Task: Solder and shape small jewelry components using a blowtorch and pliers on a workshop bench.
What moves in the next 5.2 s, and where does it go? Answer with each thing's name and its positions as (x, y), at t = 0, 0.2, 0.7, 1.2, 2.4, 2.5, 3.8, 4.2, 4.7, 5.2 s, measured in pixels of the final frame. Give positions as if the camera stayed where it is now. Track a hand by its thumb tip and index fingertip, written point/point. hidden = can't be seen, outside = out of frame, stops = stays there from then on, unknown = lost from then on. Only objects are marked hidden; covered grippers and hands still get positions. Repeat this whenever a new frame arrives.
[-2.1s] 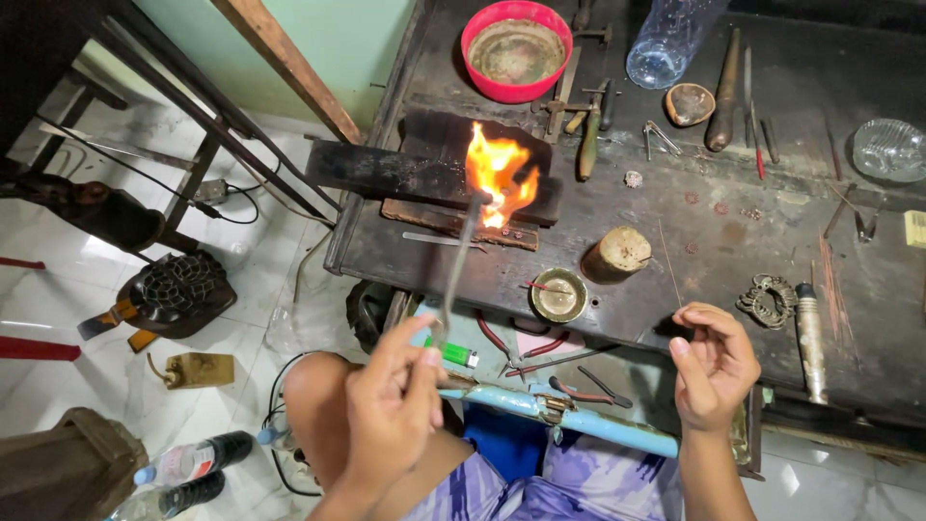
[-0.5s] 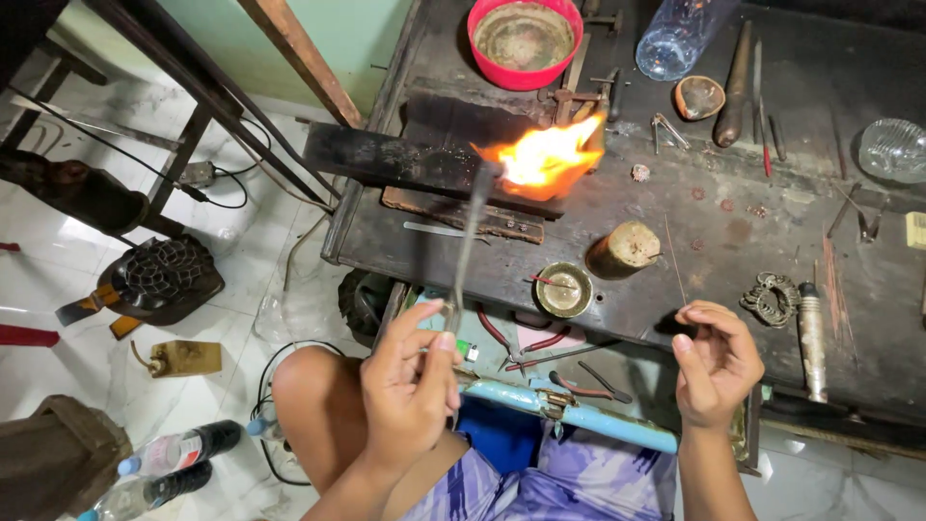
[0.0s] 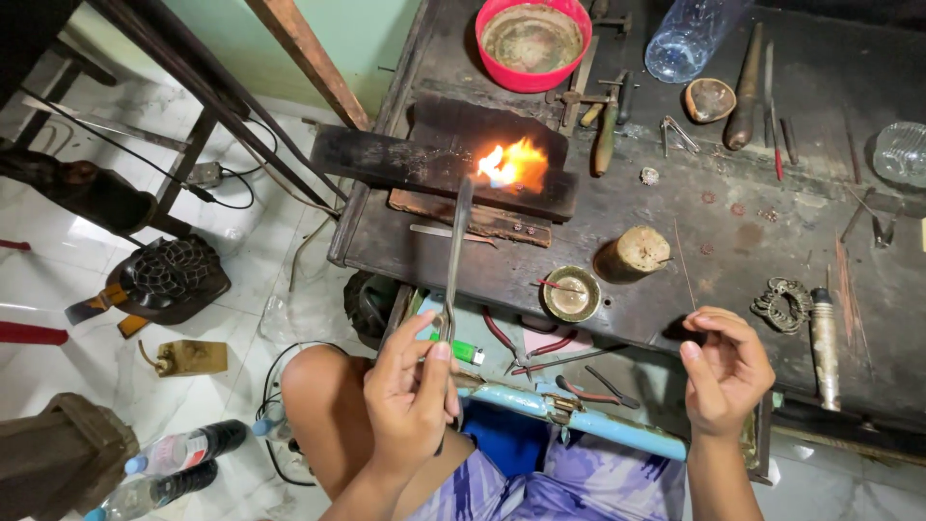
metal blowtorch with hose: (450, 289) (464, 305) (454, 296) (451, 294) (446, 286) (447, 286) (532, 299) stops
left hand: (441, 351)/(432, 315) (455, 364)/(445, 330) (445, 355)/(437, 323) (442, 350)/(435, 319) (436, 340)/(429, 308) (438, 340)/(430, 307) (508, 353)/(530, 327) stops

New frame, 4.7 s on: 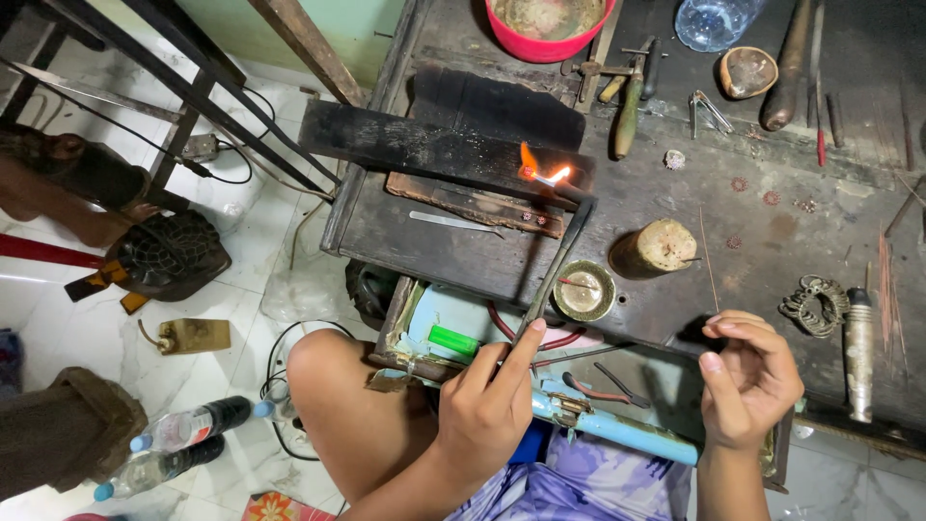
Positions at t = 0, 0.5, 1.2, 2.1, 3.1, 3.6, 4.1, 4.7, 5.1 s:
metal blowtorch with hose: (543, 297) (540, 296) (554, 309) (538, 301) (541, 298) (537, 295) (535, 293) (508, 292) (109, 168)
left hand: (515, 352)/(538, 326) (512, 349)/(535, 325) (535, 370)/(542, 349) (508, 357)/(534, 333) (506, 358)/(535, 334) (505, 351)/(532, 326) (505, 350)/(532, 323) (491, 351)/(513, 322) (120, 239)/(33, 188)

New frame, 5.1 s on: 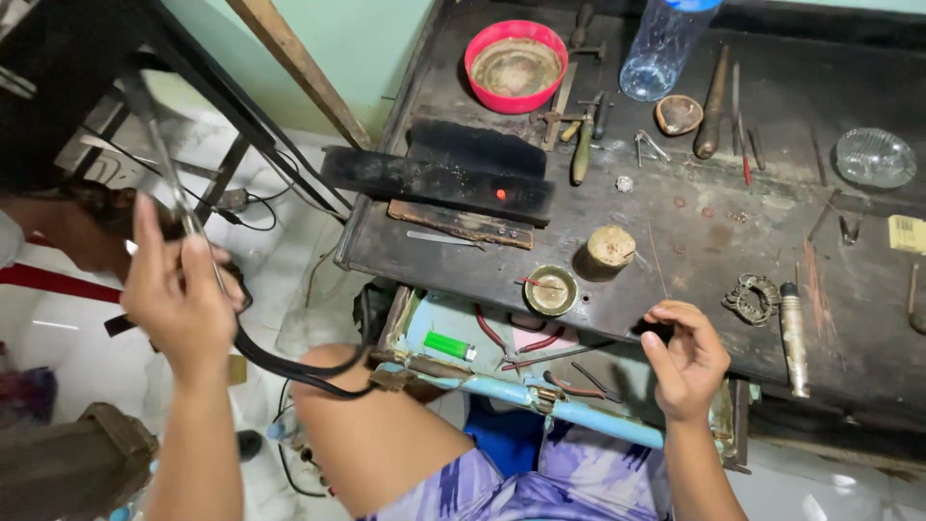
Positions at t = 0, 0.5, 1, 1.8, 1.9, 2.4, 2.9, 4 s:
metal blowtorch with hose: (179, 195) (331, 139) (380, 132) (383, 110) stops
steel tweezers: (443, 239) (443, 239) (443, 239) (453, 240) (452, 241) (476, 184) (474, 193) (546, 287)
blue-lined workbench drawer: (557, 365) (557, 365) (553, 370) (548, 417) (549, 419) (560, 409) stops
small round jewelry component: (501, 194) (501, 194) (501, 194) (501, 194) (501, 194) (501, 194) (501, 195) (594, 295)
left hand: (189, 237)/(140, 197) (327, 152)/(326, 147) (349, 205)/(348, 205) (432, 239)/(437, 233) (434, 241)/(437, 242) (453, 191)/(461, 183) (451, 195)/(465, 190) (531, 289)/(538, 277)
right hand: (649, 332)/(658, 317) (637, 375)/(637, 364) (581, 426)/(590, 415) (562, 510)/(576, 515) (571, 520)/(567, 508) (623, 340)/(630, 348) stops

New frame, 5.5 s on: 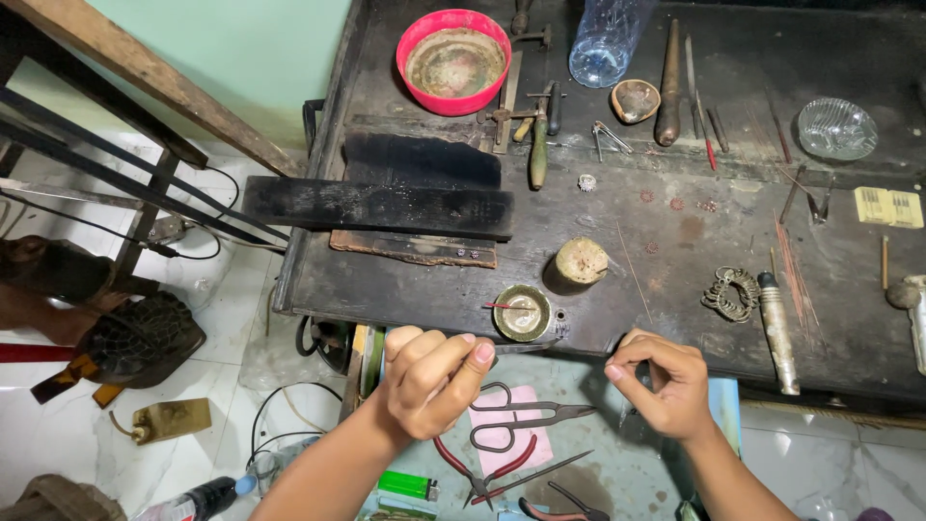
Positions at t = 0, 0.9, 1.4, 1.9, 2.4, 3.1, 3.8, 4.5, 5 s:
steel tweezers: (503, 349) (485, 353) (471, 348) (474, 345) (517, 317) (510, 315) (486, 203) (479, 199) (595, 286)
small round jewelry component: (558, 337) (535, 346) (512, 344) (518, 342) (558, 293) (550, 293) (451, 207) stops
left hand: (486, 349)/(484, 351) (452, 342)/(456, 354) (434, 335)/(439, 351) (440, 337)/(445, 349) (504, 342)/(496, 327) (477, 339)/(482, 325) (382, 263)/(368, 244) (387, 258)/(374, 240) (452, 334)/(452, 332)
right hand: (609, 364)/(613, 373) (609, 365)/(614, 374) (610, 366)/(614, 376) (608, 367)/(613, 376) (529, 371)/(510, 344) (503, 323)/(488, 314) (495, 210)/(503, 205) (493, 204)/(498, 196) (603, 290)/(597, 280)

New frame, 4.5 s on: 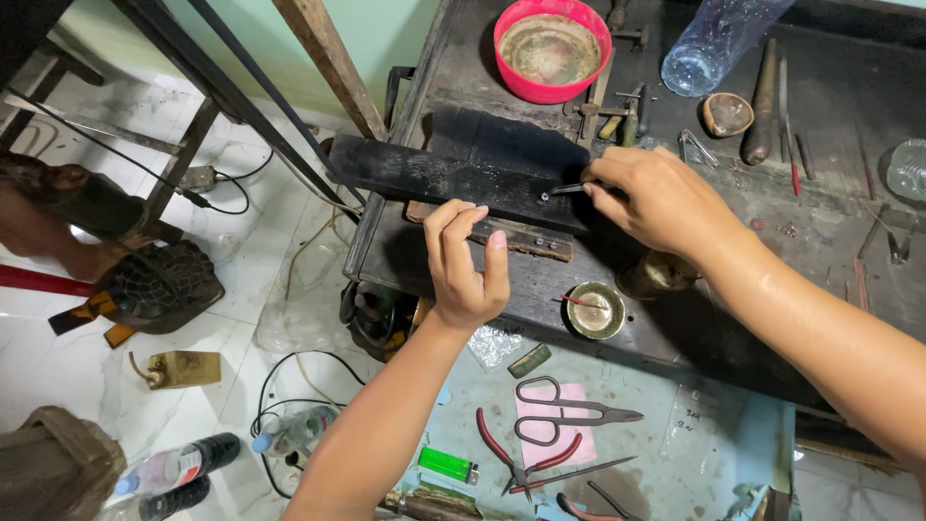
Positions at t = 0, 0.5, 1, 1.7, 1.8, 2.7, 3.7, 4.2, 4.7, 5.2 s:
metal blowtorch with hose: (394, 91) (394, 91) (394, 91) (393, 103) (390, 100) (213, 207) (596, 361) (592, 366) (588, 360) (549, 357)
steel tweezers: (576, 188) (713, 288) (700, 306) (710, 332) stops
green lighter: (449, 466) (449, 466) (449, 466) (449, 466) (449, 466) (449, 466) (488, 348) (533, 306) (573, 293) (464, 340)
blue-lined workbench drawer: (586, 434) (586, 434) (582, 426) (597, 385) stops
left hand: (496, 232)/(485, 212) (565, 316)/(562, 314) outside (336, 202)/(347, 194) (346, 205)/(360, 208) (236, 264)/(258, 255) (489, 356)/(480, 344) (551, 288)/(544, 277) (568, 265)/(592, 294) (529, 400)/(525, 377)
right hand: (591, 194)/(594, 188) (723, 293)/(715, 283) (704, 325)/(710, 319) (556, 463)/(553, 453) (555, 463)/(550, 456) (484, 503)/(463, 455) (581, 422)/(560, 411) (575, 439)/(601, 387) (568, 437)/(600, 380) (528, 427)/(561, 360)

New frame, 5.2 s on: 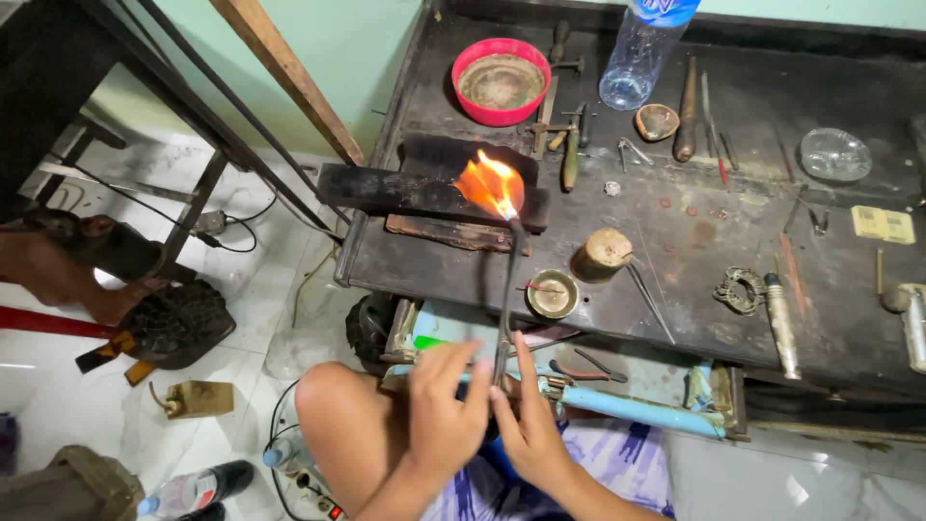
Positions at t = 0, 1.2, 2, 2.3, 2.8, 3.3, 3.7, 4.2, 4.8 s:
metal blowtorch with hose: (503, 327) (438, 296) (446, 300) (442, 299) (440, 297) (442, 294) stops
left hand: (485, 361)/(484, 345) (436, 338)/(427, 321) (439, 336)/(436, 327) (435, 333)/(433, 323) (433, 329)/(431, 322) (434, 327)/(432, 318) stops
right hand: (494, 393)/(520, 334) (446, 444)/(456, 437) (452, 449)/(462, 440) (453, 448)/(463, 440) (452, 446)/(461, 439) (450, 442)/(461, 436) stops

